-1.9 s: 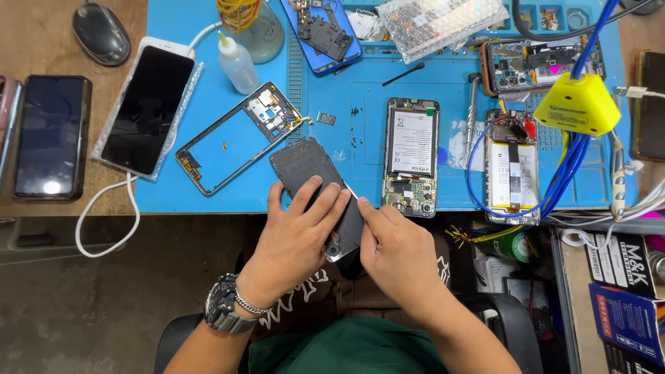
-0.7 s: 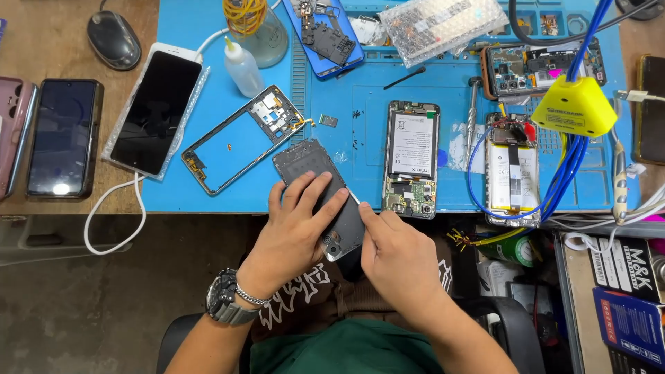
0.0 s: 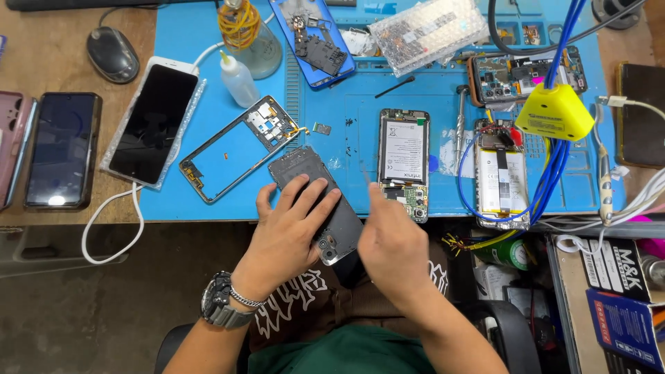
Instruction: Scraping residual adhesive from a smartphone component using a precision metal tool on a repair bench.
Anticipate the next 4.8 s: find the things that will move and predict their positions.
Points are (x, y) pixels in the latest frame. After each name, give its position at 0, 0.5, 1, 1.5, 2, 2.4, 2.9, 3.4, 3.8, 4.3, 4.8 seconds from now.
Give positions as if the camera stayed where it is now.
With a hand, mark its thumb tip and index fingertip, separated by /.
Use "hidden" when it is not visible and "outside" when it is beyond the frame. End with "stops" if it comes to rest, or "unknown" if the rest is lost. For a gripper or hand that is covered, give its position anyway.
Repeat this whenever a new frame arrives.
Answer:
thin metal scraping tool: (372, 186) (355, 209) (344, 197) (353, 207) (350, 198) (351, 203) (348, 200) (362, 199) (347, 197) (360, 172) (346, 198)
right hand: (381, 214)/(373, 186) (367, 229)/(354, 207) (355, 216)/(344, 194) (360, 232)/(353, 205) (361, 217)/(351, 196) (360, 222)/(350, 202) (358, 220)/(348, 199) (373, 225)/(365, 196) (355, 217)/(346, 195) (367, 199)/(361, 173) (353, 222)/(346, 195)

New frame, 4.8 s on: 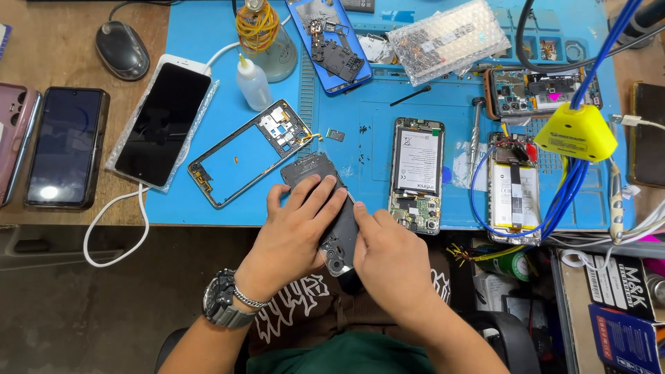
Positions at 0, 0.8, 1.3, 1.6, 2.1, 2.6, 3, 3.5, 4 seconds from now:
thin metal scraping tool: (357, 207) (366, 198) (352, 200) (349, 192) (361, 201) (352, 199) (348, 186) (349, 192) (412, 220)
left hand: (315, 248)/(341, 193) (315, 249)/(341, 191) (317, 245)/(339, 186) (309, 246)/(337, 187) (310, 248)/(336, 189) (310, 247)/(336, 188) (312, 246)/(335, 188) (313, 250)/(336, 191) (316, 234)/(356, 209)
right hand: (364, 231)/(358, 204) (372, 225)/(367, 199) (356, 225)/(352, 196) (358, 216)/(349, 195) (367, 222)/(362, 200) (363, 219)/(352, 204) (356, 210)/(349, 187) (358, 213)/(349, 197) (413, 240)/(413, 215)

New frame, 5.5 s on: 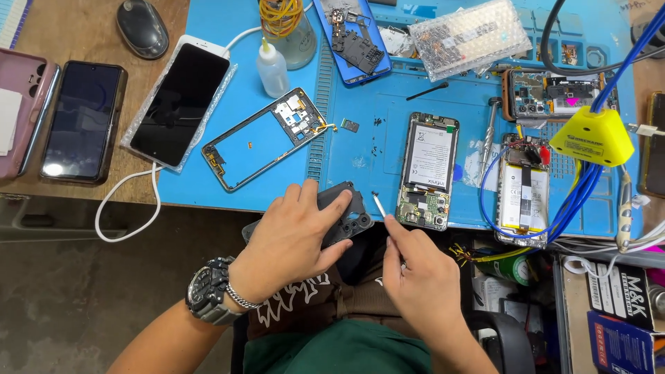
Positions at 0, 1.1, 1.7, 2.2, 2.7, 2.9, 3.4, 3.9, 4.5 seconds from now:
black phone back cover: (309, 220) (329, 179) (312, 166) (309, 190) (296, 204) (297, 205) stops
thin metal scraping tool: (387, 219) (389, 236) (398, 229) (382, 220) (379, 233) (376, 231) (375, 226) (377, 221) (375, 228)
left hand: (349, 245)/(346, 193) (333, 194)/(340, 171) (347, 194)/(316, 156) (346, 228)/(347, 215) (352, 226)/(343, 204) (350, 228)/(345, 205) (350, 222)/(347, 199) stops
right hand: (394, 241)/(388, 219) (399, 261)/(389, 236) (409, 257)/(401, 229) (393, 241)/(383, 219) (390, 258)/(381, 234) (387, 254)/(377, 231) (388, 249)/(375, 228) (387, 241)/(376, 221) (389, 254)/(376, 229)

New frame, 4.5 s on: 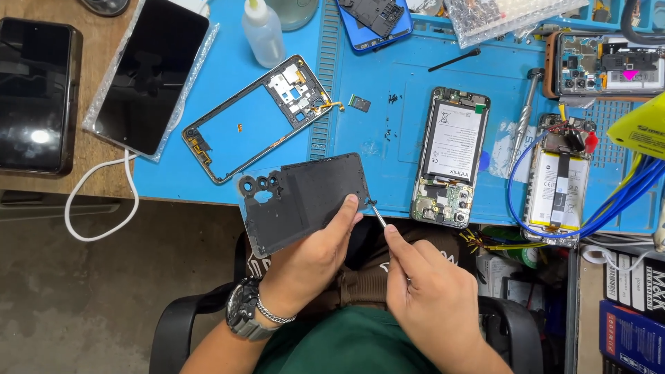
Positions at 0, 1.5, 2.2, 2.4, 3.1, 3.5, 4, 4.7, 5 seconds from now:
thin metal scraping tool: (387, 228) (390, 223) (377, 216) (382, 205) (378, 216) (380, 223) (383, 194) (377, 211) (381, 218)
right hand: (401, 256)/(388, 230) (393, 246)/(393, 222) (384, 245)/(380, 217) (383, 228)/(385, 205) (386, 240)/(379, 215) (388, 247)/(382, 223) (385, 216)/(386, 193) (384, 237)/(377, 210) (388, 246)/(382, 218)

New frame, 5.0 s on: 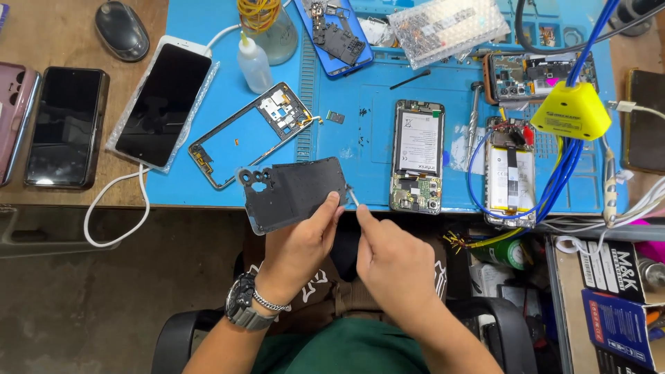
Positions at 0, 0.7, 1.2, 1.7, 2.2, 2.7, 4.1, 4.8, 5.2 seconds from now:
thin metal scraping tool: (359, 208) (357, 207) (357, 206) (355, 209) (358, 189) (358, 208) (358, 207) (355, 192) (355, 204)
right hand: (367, 232)/(360, 208) (366, 231)/(358, 207) (363, 229)/(357, 206) (364, 234)/(356, 208) (365, 213)/(358, 193) (361, 234)/(358, 207) (366, 228)/(358, 207) (361, 213)/(355, 192) (363, 228)/(356, 205)

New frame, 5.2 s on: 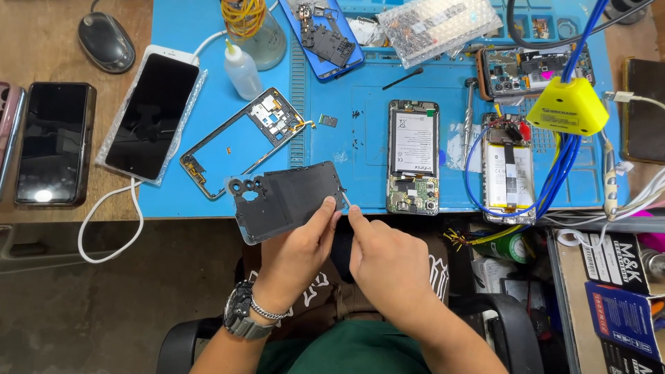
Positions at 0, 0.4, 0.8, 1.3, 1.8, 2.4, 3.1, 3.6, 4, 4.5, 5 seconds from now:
black phone back cover: (286, 201) (287, 199) (286, 201) (286, 202) (300, 224) (290, 211) stops
thin metal scraping tool: (352, 209) (354, 202) (351, 197) (351, 200) (374, 208) (357, 214) (354, 213) (352, 206) (352, 207) (356, 199) (349, 201)
left hand: (338, 219)/(333, 199) (339, 223)/(334, 197) (340, 221)/(334, 197) (339, 218)/(333, 196) (341, 247)/(344, 220) (345, 229)/(334, 197) stops
right hand: (360, 233)/(353, 209) (361, 223)/(353, 200) (360, 220)/(353, 199) (357, 223)/(352, 199) (379, 230)/(375, 208) (367, 237)/(359, 214) (363, 235)/(354, 212) (364, 229)/(352, 208) (363, 229)/(353, 209) (364, 220)/(357, 198) (359, 226)/(350, 202)

